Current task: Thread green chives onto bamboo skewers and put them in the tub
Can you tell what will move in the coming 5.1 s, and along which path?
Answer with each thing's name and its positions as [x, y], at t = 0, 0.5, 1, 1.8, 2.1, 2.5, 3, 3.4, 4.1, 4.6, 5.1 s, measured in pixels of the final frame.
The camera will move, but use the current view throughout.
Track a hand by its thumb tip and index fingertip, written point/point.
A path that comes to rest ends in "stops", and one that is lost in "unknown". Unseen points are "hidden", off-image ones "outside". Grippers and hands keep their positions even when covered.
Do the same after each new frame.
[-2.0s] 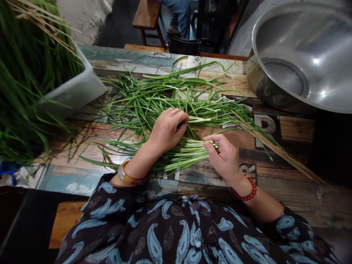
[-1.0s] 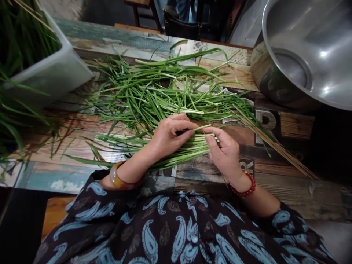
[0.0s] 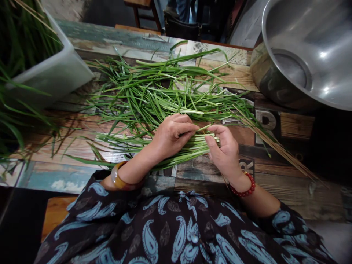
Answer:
bamboo skewer threaded with green chives: [184, 151] [184, 151] [177, 150] [177, 150] [177, 150] [179, 151] [183, 152] [183, 152] [183, 153] [184, 153] [184, 157]
green chive stalk: hidden hidden [184, 110] [190, 117] [191, 119] [194, 120] [198, 128] [199, 130] [199, 130] [198, 129] [200, 134]
left hand: [195, 131]/[200, 132] [197, 133]/[200, 137] [180, 111]/[183, 110] [190, 117]/[188, 119] [190, 117]/[186, 121] [192, 119]/[191, 122] [196, 128]/[197, 132] [197, 130]/[199, 134] [197, 130]/[198, 134] [195, 130]/[199, 132] [197, 136]/[199, 139]
right hand: [206, 137]/[206, 129] [206, 138]/[205, 130] [204, 140]/[203, 134] [204, 139]/[201, 135] [204, 139]/[201, 135] [204, 139]/[202, 135] [205, 139]/[210, 121] [204, 138]/[204, 125] [204, 138]/[203, 125] [205, 137]/[203, 127] [204, 138]/[203, 131]

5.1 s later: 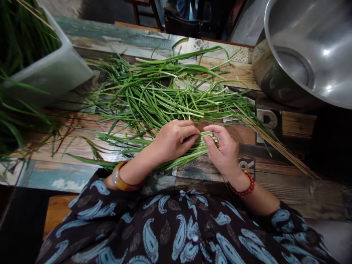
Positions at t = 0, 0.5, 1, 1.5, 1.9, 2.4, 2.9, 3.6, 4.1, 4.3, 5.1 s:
bamboo skewer threaded with green chives: [184, 156] [178, 148] [179, 149] [183, 151] [183, 152] [183, 152] [185, 154] [186, 153] [182, 153] [175, 155] hidden
green chive stalk: [190, 114] [189, 112] [193, 120] [199, 127] [199, 128] [199, 129] [199, 129] [200, 129] hidden hidden hidden
left hand: [197, 135]/[199, 138] [185, 113]/[189, 112] [191, 118]/[191, 121] [197, 126]/[198, 129] [197, 127]/[197, 133] [198, 128]/[198, 134] [200, 129]/[194, 134] [198, 132]/[194, 134] [199, 135]/[199, 127] [202, 139]/[202, 131] unknown
right hand: [205, 137]/[204, 130] [204, 138]/[202, 133] [204, 138]/[202, 132] [205, 138]/[204, 131] [204, 138]/[208, 130] [205, 137]/[208, 131] [205, 136]/[209, 122] [205, 135]/[206, 129] stops

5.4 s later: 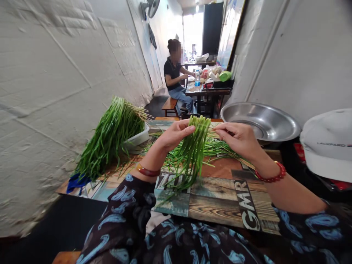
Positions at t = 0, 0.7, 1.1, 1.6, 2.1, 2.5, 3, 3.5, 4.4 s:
bamboo skewer threaded with green chives: [194, 147] [194, 150] [197, 151] [199, 151] [198, 152] [197, 152] [196, 151] [183, 122] [191, 186]
left hand: [197, 129]/[205, 125] [199, 127]/[209, 130] [203, 130]/[212, 133] [200, 128]/[202, 136] [201, 130]/[206, 136] [202, 135]/[206, 134] [203, 144]/[205, 142] [176, 122]/[183, 128] [198, 174]/[200, 176]
right hand: [217, 130]/[212, 132] [213, 133]/[211, 138] [215, 135]/[214, 142] [217, 135]/[217, 142] [215, 137]/[215, 143] [210, 135]/[213, 141] [212, 133]/[213, 137] [204, 126]/[204, 128] [216, 184]/[215, 180]

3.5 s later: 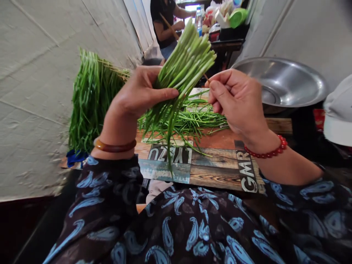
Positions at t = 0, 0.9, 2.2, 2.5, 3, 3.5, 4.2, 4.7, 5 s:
bamboo skewer threaded with green chives: [176, 81] [190, 159] [193, 144] [191, 144] [187, 149] [186, 149] [187, 148] [191, 146] [197, 144]
green chive stalk: hidden [199, 145] [201, 121] [193, 99] [177, 92] [182, 97] [192, 86] [202, 122] [208, 125]
left hand: [167, 81]/[178, 91] [197, 147]/[199, 148] [202, 120]/[202, 123] [190, 104]/[187, 105] [182, 82]/[179, 84] [184, 89]/[182, 92] [192, 78]/[196, 79] [203, 117]/[205, 119] [210, 127]/[208, 128]
right hand: [208, 83]/[208, 88] [216, 155]/[215, 152] [212, 130]/[208, 130] stops

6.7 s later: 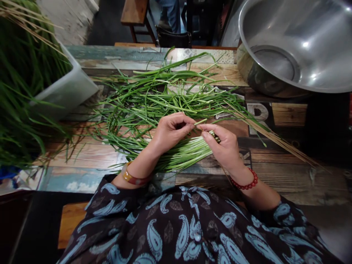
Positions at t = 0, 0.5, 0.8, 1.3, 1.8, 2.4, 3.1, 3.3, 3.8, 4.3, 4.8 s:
green chive stalk: hidden hidden hidden hidden hidden hidden [186, 112] [194, 121] [197, 124] stops
left hand: [196, 126]/[197, 128] [197, 126]/[198, 129] [197, 127]/[198, 129] [193, 127]/[196, 129] [195, 129]/[196, 132] [192, 132]/[196, 132] [183, 113]/[184, 114] [192, 124]/[195, 123] [194, 126]/[199, 127] stops
right hand: [203, 133]/[197, 128] [203, 133]/[196, 129] [203, 132]/[199, 130] [202, 134]/[202, 123] [203, 133]/[202, 127] [206, 128]/[203, 132] [205, 130]/[204, 130] [206, 130]/[206, 120] stops

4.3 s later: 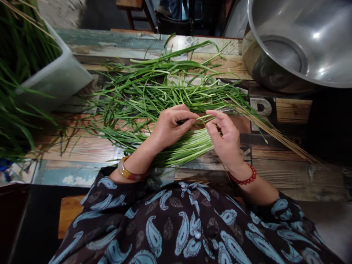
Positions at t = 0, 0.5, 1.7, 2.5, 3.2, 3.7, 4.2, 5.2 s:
green chive stalk: [198, 119] [199, 119] [189, 128] hidden hidden hidden hidden hidden
green chive stalk: hidden hidden [183, 106] [192, 106] [199, 119] stops
left hand: [196, 120]/[200, 121] [197, 121]/[201, 122] [181, 107]/[186, 105] [191, 107]/[193, 108] [197, 120]/[199, 123] stops
right hand: [208, 125]/[206, 113] [207, 125]/[206, 115] [208, 124]/[205, 126] [207, 125]/[205, 127] [206, 125]/[202, 125] stops

